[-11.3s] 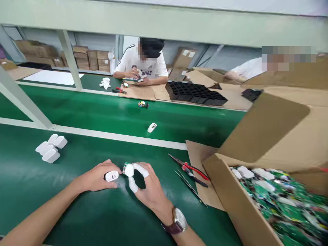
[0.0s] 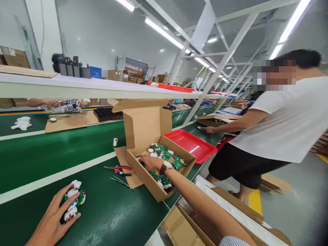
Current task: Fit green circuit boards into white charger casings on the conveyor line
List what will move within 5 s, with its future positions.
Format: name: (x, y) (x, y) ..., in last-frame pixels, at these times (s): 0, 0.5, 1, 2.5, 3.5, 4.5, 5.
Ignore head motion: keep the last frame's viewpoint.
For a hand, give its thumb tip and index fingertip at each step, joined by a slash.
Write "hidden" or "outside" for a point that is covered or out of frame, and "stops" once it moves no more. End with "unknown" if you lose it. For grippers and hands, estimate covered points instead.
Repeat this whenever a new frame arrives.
handful of green circuit boards: (73, 201) (57, 206) (63, 204) (65, 203) (68, 196) (67, 206) (79, 210)
handful of green circuit boards: hidden hidden (147, 166) (88, 194) (85, 198) (98, 188) (102, 191)
left hand: (75, 209)/(78, 191) (60, 209)/(59, 193) (64, 214)/(65, 195) (67, 208)/(71, 202) (67, 199)/(70, 202) (54, 195)/(59, 188) (84, 189)/(88, 188)
right hand: (144, 170)/(138, 164) (149, 167)/(136, 157) (140, 169)/(140, 165) (88, 199)/(85, 191) (74, 211)/(76, 208) (93, 190)/(90, 180) (102, 199)/(101, 186)

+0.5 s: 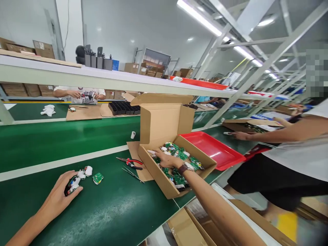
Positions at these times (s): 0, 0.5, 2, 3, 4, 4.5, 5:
handful of green circuit boards: (77, 182) (81, 182) (84, 181) (86, 176) (85, 184) (94, 189) (95, 190)
handful of green circuit boards: hidden (160, 163) (103, 177) (100, 180) (112, 175) (115, 177) (124, 190)
left hand: (79, 185)/(78, 172) (82, 190)/(83, 175) (86, 185)/(88, 181) (85, 178)/(87, 181) (75, 173)/(78, 168) (99, 172)/(102, 173) (107, 162)/(112, 159)
right hand: (161, 164)/(149, 153) (152, 165)/(152, 161) (103, 182)/(100, 175) (91, 189)/(92, 187) (107, 175)/(105, 166) (115, 184)/(114, 173) (119, 202)/(125, 193)

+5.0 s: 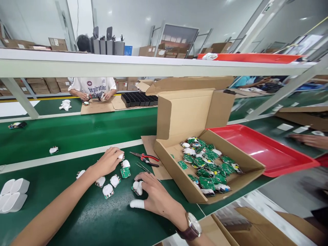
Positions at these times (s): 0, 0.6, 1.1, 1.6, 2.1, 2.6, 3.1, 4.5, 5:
handful of green circuit boards: (108, 184) (108, 182) (100, 179) (103, 179) hidden hidden hidden hidden hidden
handful of green circuit boards: (137, 187) (134, 181) (132, 183) (133, 182) hidden hidden hidden hidden hidden
white charger casing: (14, 203) (14, 203) (14, 203) (14, 203) (16, 200) (17, 197) (18, 208) (56, 210) (59, 206)
green circuit board with white top: (54, 150) (54, 150) (54, 150) (54, 150) (54, 150) (54, 150) outside (19, 191) (3, 204)
left hand: (119, 157)/(125, 154) (110, 172)/(110, 175) (83, 183)/(86, 172) (94, 188)/(96, 167) (50, 181)/(47, 165) (15, 206)/(15, 199) (24, 211)/(15, 221) (62, 220)/(64, 189) (67, 209)/(64, 195)
right hand: (132, 199)/(139, 190) (132, 170)/(130, 172) (127, 179)/(123, 179) (134, 194)/(133, 181) (102, 157)/(101, 149) (78, 177)/(75, 179) (62, 200)/(58, 198) (78, 193)/(68, 187) (72, 205)/(60, 199)

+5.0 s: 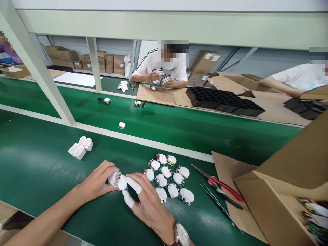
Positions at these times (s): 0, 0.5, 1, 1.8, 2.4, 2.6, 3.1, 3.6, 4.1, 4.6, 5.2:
white charger casing: (114, 179) (116, 182) (117, 182) (116, 182) (121, 185) (126, 176) (122, 125) (130, 133) stops
green circuit board with white top: (122, 182) (117, 181) (115, 182) hidden hidden hidden hidden hidden hidden hidden hidden
white charger casing: (88, 143) (88, 143) (88, 143) (88, 143) (88, 143) (88, 143) (88, 144) (89, 144) (113, 172) (114, 174) (121, 181)
green circuit board with white top: (122, 126) (122, 126) (122, 126) (122, 126) (122, 126) (122, 126) (169, 135) (130, 193) (120, 193) (120, 188) (132, 191)
left hand: (119, 185)/(120, 172) (121, 188)/(121, 174) (120, 188)/(123, 177) (122, 192)/(124, 177) (115, 186)/(120, 187) (118, 173)/(119, 176) (115, 128)/(114, 124) (90, 147)/(87, 148) (114, 178)/(114, 181) (114, 181)/(118, 173) (117, 185)/(126, 170)
right hand: (129, 188)/(125, 179) (127, 188)/(122, 182) (121, 192)/(118, 184) (120, 190)/(115, 179) (134, 185)/(129, 182) (152, 164)/(149, 156) (160, 139)/(159, 136) (130, 193)/(130, 185) (125, 191)/(123, 182) (128, 193)/(125, 174) (135, 191)/(131, 176)

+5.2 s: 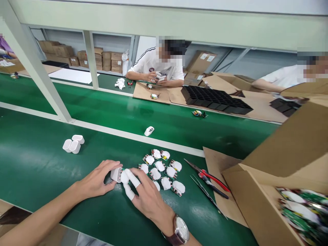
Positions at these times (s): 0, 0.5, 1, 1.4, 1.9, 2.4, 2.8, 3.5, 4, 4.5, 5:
white charger casing: (116, 174) (117, 175) (119, 176) (118, 178) (117, 177) (130, 165) (116, 122) (138, 126) stops
white charger casing: (78, 139) (78, 139) (78, 139) (78, 139) (78, 139) (78, 139) (78, 139) (120, 166) (120, 169) (123, 172) (124, 173)
green circuit board with white top: (143, 169) (143, 169) (143, 169) (143, 169) (143, 169) (144, 169) (134, 173) (135, 172) (132, 173) (131, 176) (129, 175)
left hand: (113, 179)/(121, 164) (114, 180)/(123, 166) (117, 185)/(121, 168) (116, 187)/(122, 165) (118, 187)/(122, 169) (118, 166)/(118, 168) (110, 125)/(111, 121) (118, 167)/(129, 155) (124, 176)/(126, 155) (126, 178)/(129, 166) (127, 177)/(129, 167)
right hand: (130, 184)/(126, 169) (131, 184)/(125, 165) (124, 187)/(120, 180) (127, 186)/(121, 185) (126, 184)/(125, 169) (154, 171)/(151, 168) (140, 180)/(135, 177) (140, 178)/(136, 169) (137, 178)/(138, 166) (135, 182)/(136, 169) (135, 180)/(131, 173)

